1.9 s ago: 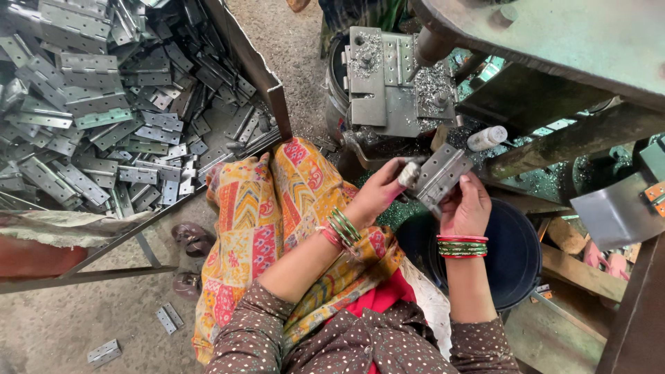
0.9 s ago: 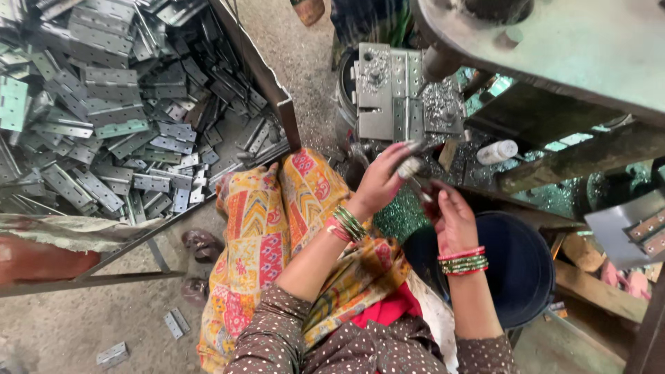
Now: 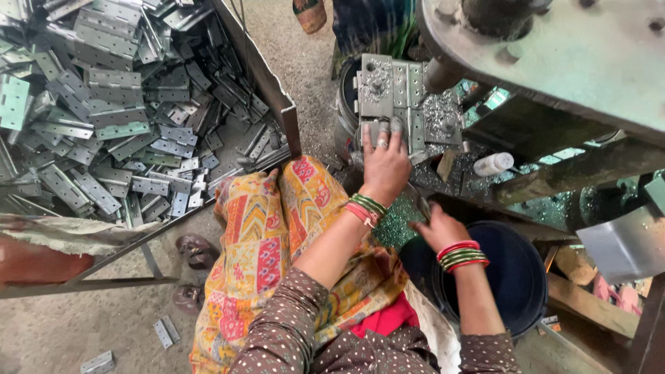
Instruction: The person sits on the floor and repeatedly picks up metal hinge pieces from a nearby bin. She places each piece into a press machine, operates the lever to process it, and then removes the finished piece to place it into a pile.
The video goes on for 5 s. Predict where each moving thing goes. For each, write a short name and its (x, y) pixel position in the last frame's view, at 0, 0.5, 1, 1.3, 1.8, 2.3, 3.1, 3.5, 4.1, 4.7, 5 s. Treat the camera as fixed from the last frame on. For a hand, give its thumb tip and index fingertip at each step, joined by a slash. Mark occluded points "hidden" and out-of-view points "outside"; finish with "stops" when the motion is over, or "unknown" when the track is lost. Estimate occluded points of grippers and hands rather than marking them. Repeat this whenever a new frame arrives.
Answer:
steel butt hinge: (408, 85) (403, 77) (403, 68) (401, 60) hidden hidden hidden hidden hidden hidden hidden
steel butt hinge: (409, 131) (406, 121) (407, 110) (406, 104) (409, 95) (409, 84) (414, 142) (409, 146) (397, 119) (404, 120) (405, 117)
metal press lever handle: (421, 205) (406, 222) (417, 209) (409, 217) (409, 218) (418, 214) (429, 219) (429, 219) (429, 219) (410, 219) (405, 218)
left hand: (404, 153)/(400, 133) (401, 147)/(396, 128) (411, 134)/(399, 123) (401, 145)/(398, 136) (405, 128)/(401, 120) (406, 120)/(402, 117) (414, 173)/(413, 164) (399, 140)/(397, 134) (394, 138)/(379, 110) (402, 151)/(398, 143) (400, 152)/(397, 142)
right hand: (416, 218)/(436, 207) (404, 228)/(415, 229) (412, 227)/(429, 227) (403, 232)/(415, 228) (407, 229)/(420, 227) (412, 224)/(428, 225) (450, 202)/(464, 194) (447, 207)/(460, 199) (447, 208)/(458, 201) (403, 225)/(421, 217) (397, 232)/(414, 222)

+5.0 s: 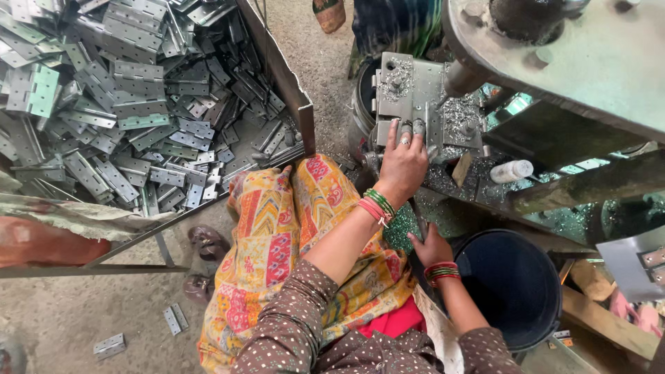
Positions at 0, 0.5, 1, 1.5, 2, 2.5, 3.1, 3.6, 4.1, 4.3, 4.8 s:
steel butt hinge: (427, 122) (428, 115) (428, 104) (428, 95) (422, 92) stops
metal press lever handle: (421, 223) (423, 225) (428, 225) (431, 216) (416, 223) (430, 214) (429, 213) (433, 212) (427, 213) stops
left hand: (421, 157)/(418, 146) (418, 147)/(415, 140) (422, 139)/(418, 134) (419, 140)/(415, 135) (406, 149)/(407, 140) (189, 174)/(183, 171) (180, 179)/(169, 176) (203, 180)/(190, 168) (201, 178)/(196, 159) (198, 173)/(191, 161) (217, 160)/(202, 152)
right hand: (411, 237)/(429, 228) (412, 235)/(426, 231) (421, 234)/(434, 231) (423, 234)/(442, 234) (414, 233)/(428, 221) (431, 228)/(449, 232) (431, 223)/(451, 227) (433, 223)/(455, 225) (430, 225)/(450, 226) stops

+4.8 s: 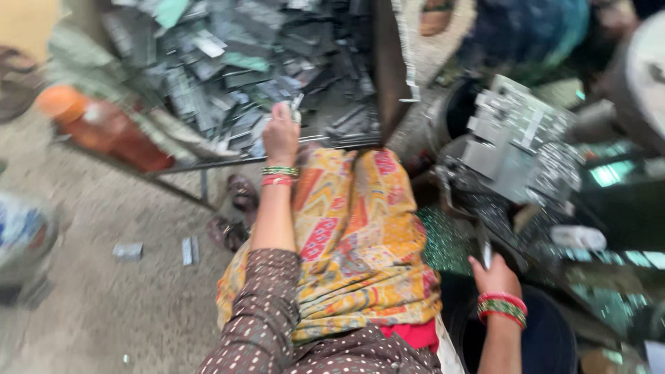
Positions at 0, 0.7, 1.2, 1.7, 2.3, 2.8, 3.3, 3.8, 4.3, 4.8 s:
steel butt hinge: (532, 125) (532, 125) (532, 125) (534, 121) (538, 109) hidden hidden hidden hidden hidden
steel butt hinge: (291, 110) (515, 167) (516, 170) (519, 162) (523, 149) (528, 137) (534, 129) (536, 130) (528, 195) (513, 157)
metal press lever handle: (485, 249) (475, 244) (478, 247) (458, 249) (461, 251) (472, 252) (479, 246) (472, 253) (488, 249) (488, 249)
left hand: (294, 119)/(283, 106) (494, 213)/(508, 174) (506, 204)/(507, 170) (504, 187)/(506, 163) (502, 180)/(500, 169) (505, 170)/(506, 159) (499, 170)/(504, 158) (512, 165)/(508, 164) (511, 212)/(512, 208) (497, 172)/(505, 151)
right hand: (472, 259)/(490, 267) (463, 257)/(481, 265) (464, 258)/(483, 261) (445, 263)/(457, 266) (449, 258)/(460, 262) (460, 260)/(475, 267) (463, 261)/(479, 268) (459, 259)/(472, 263) (491, 252)/(509, 249) (487, 252)/(505, 251)

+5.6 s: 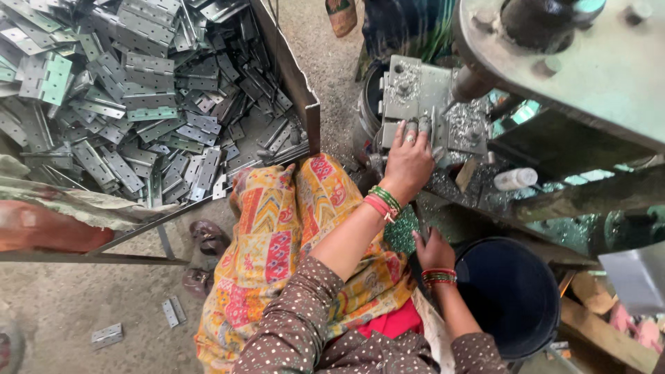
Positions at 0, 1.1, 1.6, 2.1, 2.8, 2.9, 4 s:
steel butt hinge: (432, 126) (434, 109) (432, 109) (436, 99) (425, 92) (433, 93) (433, 93)
metal press lever handle: (422, 222) (435, 220) (432, 223) (425, 225) (422, 224) (425, 222) (439, 211)
left hand: (427, 154)/(422, 138) (431, 147)/(428, 136) (424, 146)/(421, 137) (428, 144)/(423, 132) (430, 129)/(420, 116) (410, 143)/(407, 138) (215, 163)/(206, 157)
right hand: (412, 235)/(425, 235) (425, 240)/(444, 243) (422, 234)/(439, 236) (416, 236)/(428, 236) (415, 235)/(429, 233) (417, 232)/(432, 229) (429, 225)/(443, 227)

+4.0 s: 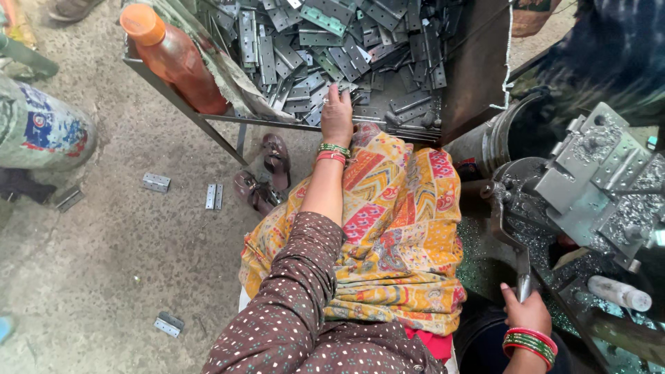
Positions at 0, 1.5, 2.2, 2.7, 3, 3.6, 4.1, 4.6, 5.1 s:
steel butt hinge: hidden hidden hidden (364, 102) (365, 107) (585, 177) (593, 219) (598, 213) (600, 211)
metal press lever handle: (524, 280) (520, 287) (511, 285) (520, 285) (519, 286) (511, 286) (507, 283) (512, 285) (487, 280)
left hand: (346, 101)/(342, 91) (352, 99)/(353, 97) (364, 104)/(370, 93) (364, 113)/(370, 102) (359, 107)/(365, 93) (547, 175)/(582, 156) (564, 241)/(580, 218) (572, 230)/(583, 211) (571, 234)/(573, 221)
right hand: (503, 285)/(512, 295) (500, 291)/(507, 303) (498, 292)/(512, 301) (501, 289)/(512, 303) (500, 291)/(510, 303) (493, 291)/(508, 305) (490, 292)/(507, 300) (493, 293)/(507, 305) (477, 288)/(489, 293)

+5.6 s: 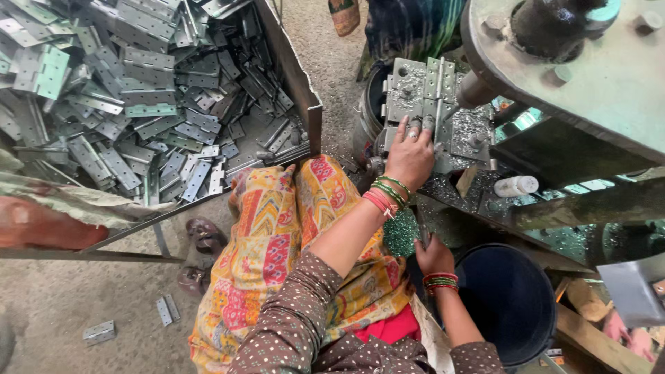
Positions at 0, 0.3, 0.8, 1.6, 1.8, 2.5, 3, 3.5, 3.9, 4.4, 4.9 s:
steel butt hinge: (436, 121) (435, 127) (437, 105) (440, 98) (438, 141) (436, 127) (419, 127) (437, 129) (434, 128) (436, 125) (438, 117)
metal press lever handle: (423, 229) (432, 233) (423, 226) (429, 228) (437, 221) (437, 220) (437, 219) (432, 226) (431, 225) (422, 226) (425, 228)
left hand: (429, 145)/(427, 132) (428, 159)/(424, 152) (431, 143)/(426, 133) (434, 136)/(430, 131) (437, 175)/(435, 166) (433, 136)/(431, 132) (416, 148)/(402, 121) (432, 157)/(428, 142) (431, 156)/(426, 142) (429, 159)/(425, 148) (432, 150)/(428, 138)
right hand: (417, 237)/(429, 238) (422, 241)/(439, 233) (415, 238)/(426, 240) (421, 237)/(436, 235) (428, 232)/(448, 235) (427, 232)/(446, 233) (428, 233)/(447, 233) (423, 235)/(437, 237) (421, 235)/(435, 234) (412, 237)/(425, 237) (420, 234)/(432, 235)

